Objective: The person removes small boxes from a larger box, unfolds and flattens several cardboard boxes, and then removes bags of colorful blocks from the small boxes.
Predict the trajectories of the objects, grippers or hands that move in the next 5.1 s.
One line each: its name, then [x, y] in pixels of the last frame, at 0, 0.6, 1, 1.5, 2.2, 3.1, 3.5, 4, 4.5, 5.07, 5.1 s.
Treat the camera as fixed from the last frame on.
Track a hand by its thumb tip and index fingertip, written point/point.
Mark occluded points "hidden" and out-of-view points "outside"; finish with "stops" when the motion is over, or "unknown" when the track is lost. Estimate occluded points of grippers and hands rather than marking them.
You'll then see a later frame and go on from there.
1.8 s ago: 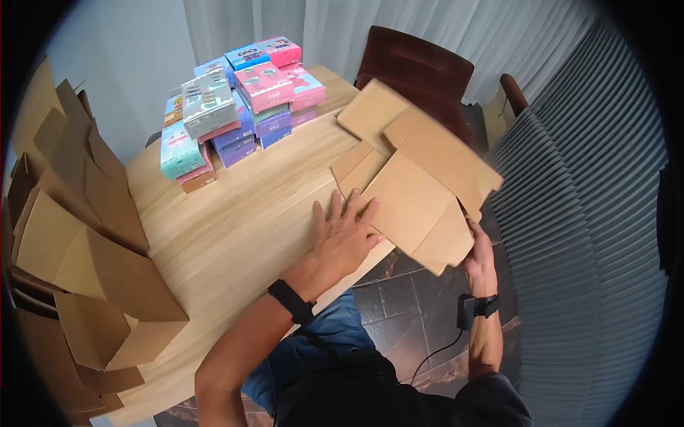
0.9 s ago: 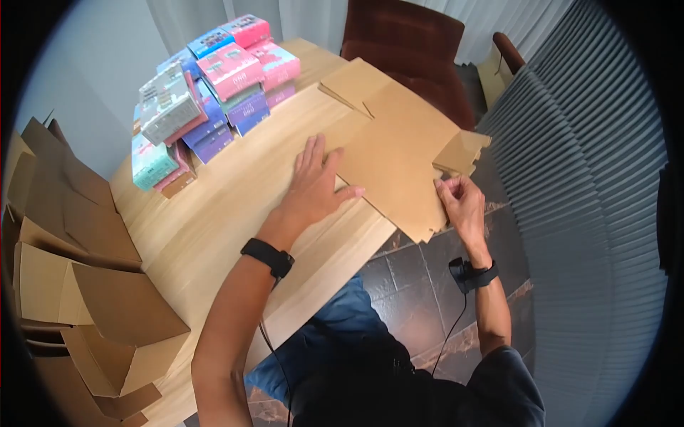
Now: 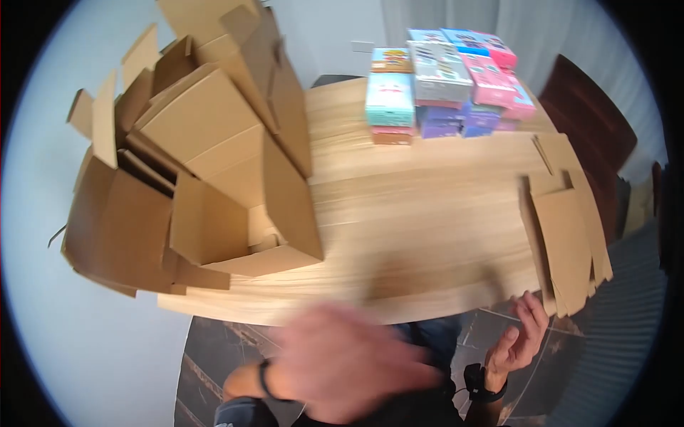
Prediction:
brown cardboard box: [248, 208] [337, 273] [393, 297] [358, 262] [373, 253] [416, 299] [343, 273] [575, 328] [599, 223] [572, 229] [572, 222]
left hand: [421, 366]/[410, 333] [196, 272]/[218, 246] [303, 260]/[326, 262] [320, 291]/[303, 231] [326, 271]/[340, 197] [248, 330]/[247, 321] [273, 345]/[273, 281] [461, 405]/[486, 402] [561, 276]/[585, 279] [532, 279]/[562, 249] [531, 280]/[561, 247]
right hand: [510, 331]/[523, 306] [508, 320]/[507, 216] [410, 407]/[414, 345] [386, 281]/[357, 266] [395, 273]/[387, 265] [611, 337]/[548, 301] unknown

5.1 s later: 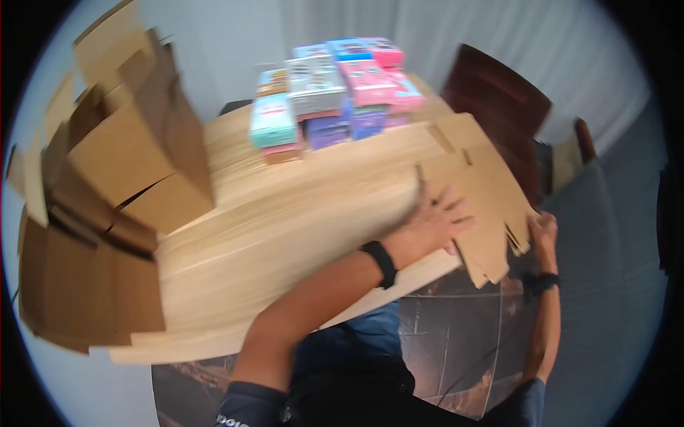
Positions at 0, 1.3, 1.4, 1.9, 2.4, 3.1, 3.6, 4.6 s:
brown cardboard box: [481, 192] [478, 178] stops
brown cardboard box: [126, 139] [252, 277] [241, 279] [267, 292] [271, 273] [254, 320] [322, 366] [491, 347]
left hand: [451, 256]/[475, 218] [173, 377]/[170, 335] [184, 312]/[190, 280] [187, 298]/[175, 249] [206, 317]/[169, 240] [138, 305]/[166, 298] outside/[293, 404] [430, 353]/[428, 305]
right hand: [529, 216]/[541, 213] [362, 421]/[346, 329] [360, 421]/[321, 371] [307, 316]/[264, 306] [286, 318]/[249, 308] [314, 372]/[306, 336] [406, 320]/[416, 317] [544, 352]/[545, 331]

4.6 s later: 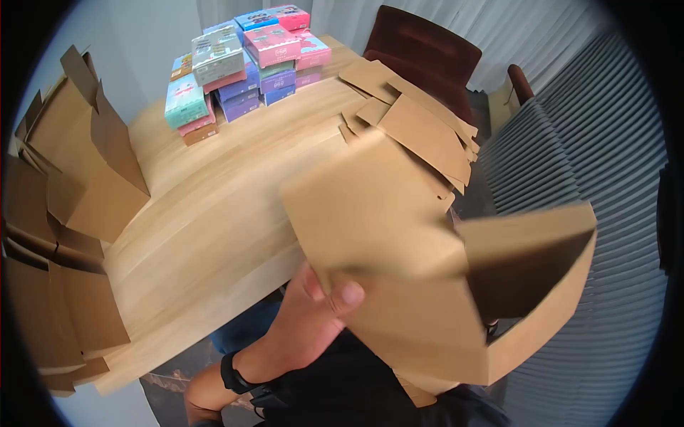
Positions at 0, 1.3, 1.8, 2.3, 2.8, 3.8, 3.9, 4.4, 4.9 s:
brown cardboard box: [417, 128] [417, 134] [408, 145] hidden hidden hidden hidden hidden hidden
brown cardboard box: [433, 267] [596, 196] [528, 107] [427, 129] [415, 126] [383, 118] stops
brown cardboard box: [94, 171] [94, 171] [94, 171] [94, 171] [94, 171] [94, 171] [94, 171] [106, 189] [195, 227]
left hand: [369, 292]/[360, 243] [388, 126]/[370, 119] [376, 124]/[371, 122] [357, 103]/[352, 95] [400, 163]/[402, 140] [363, 277]/[363, 226] [310, 289]/[307, 234] [90, 198]/[80, 189] [139, 245]/[154, 238]
right hand: [511, 277]/[507, 257] [603, 236]/[611, 224] [548, 157]/[550, 144] [465, 179]/[456, 165] [461, 174]/[440, 160] [388, 108]/[384, 91] [364, 160]/[346, 149] [178, 335]/[178, 310] [224, 307]/[192, 211]

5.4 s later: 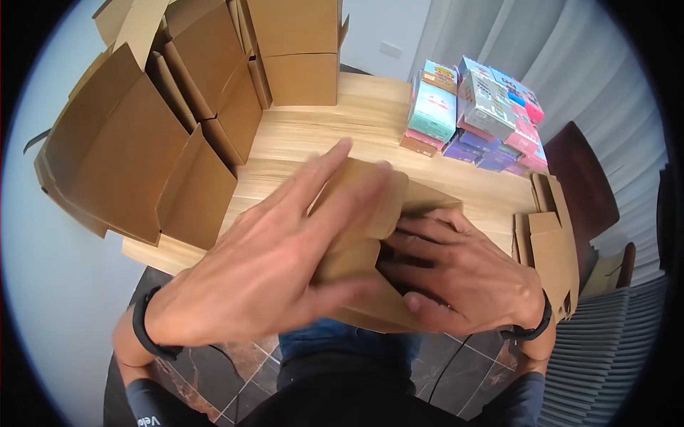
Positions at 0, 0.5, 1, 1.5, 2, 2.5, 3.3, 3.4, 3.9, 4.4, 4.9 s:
brown cardboard box: [369, 246] [364, 205] [327, 257] [379, 240] [385, 247] [387, 243] [327, 173] stops
brown cardboard box: [109, 155] [109, 155] [109, 155] [109, 155] [109, 155] [109, 155] [109, 155] [109, 155] [112, 153] [194, 135] [371, 259]
left hand: [370, 279]/[370, 183] [292, 105]/[307, 122] [307, 330]/[337, 329] [291, 325]/[326, 305] [352, 314]/[374, 271] [356, 313]/[370, 268] [366, 300]/[379, 246] [364, 298]/[376, 237] [66, 150]/[61, 146] [47, 345]/[37, 313] [294, 278]/[309, 272]
right hand: [402, 303]/[393, 266] [433, 308]/[471, 294] [359, 323]/[394, 271] [448, 323]/[453, 303] [446, 307]/[474, 277] [410, 299]/[428, 268] [450, 314]/[463, 287] [441, 311]/[452, 284] [477, 299]/[473, 285] [543, 343]/[573, 278] [394, 365]/[405, 286]

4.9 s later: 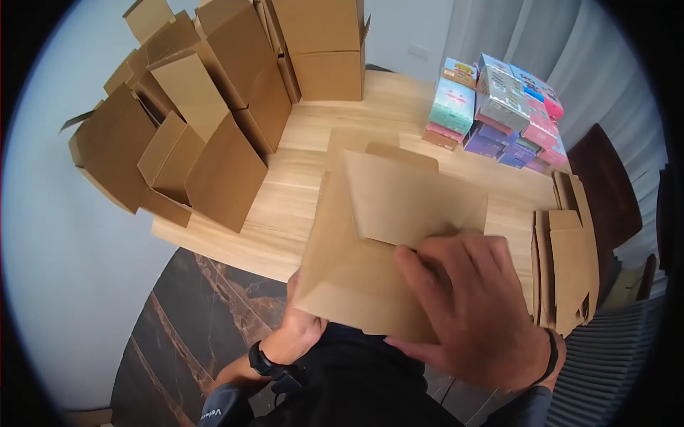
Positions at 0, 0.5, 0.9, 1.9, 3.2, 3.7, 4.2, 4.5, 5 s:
brown cardboard box: [390, 246] [396, 260] [382, 299] [354, 312] [385, 251] [301, 176] [164, 238] [378, 252] [394, 251]
left hand: [313, 257]/[328, 254] [365, 270]/[377, 231] [362, 253]/[339, 249] [334, 235]/[341, 223] [358, 334]/[384, 298] [140, 281]/[250, 191] [55, 314]/[40, 236] [269, 261]/[244, 155] [336, 260]/[324, 206]
right hand: [398, 340]/[411, 256] [373, 340]/[381, 274] [398, 394]/[396, 352] [400, 316]/[368, 221] [465, 313]/[460, 310] [366, 384]/[363, 373] [377, 319]/[408, 268] [479, 292]/[474, 270] [455, 274]/[484, 248]

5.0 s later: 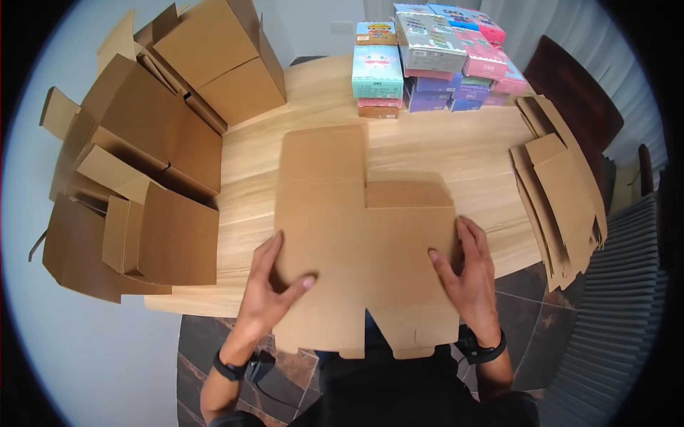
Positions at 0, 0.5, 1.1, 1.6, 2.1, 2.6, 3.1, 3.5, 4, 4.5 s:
brown cardboard box: [366, 251] [326, 254] [327, 230] [270, 187] stops
brown cardboard box: [160, 230] [160, 230] [160, 230] [160, 230] [158, 244] [291, 244] [326, 275] [350, 271] [316, 295] [375, 290]
left hand: [309, 282]/[278, 232] [325, 357]/[292, 287] [353, 278]/[347, 226] [333, 349]/[310, 283] [149, 278]/[142, 271] [139, 321]/[123, 301] [248, 297]/[219, 249] [320, 324]/[303, 264] [195, 223]/[232, 298] [300, 304]/[316, 231]
right hand: [440, 252]/[464, 214] [421, 230]/[422, 199] [366, 252]/[347, 212] unknown

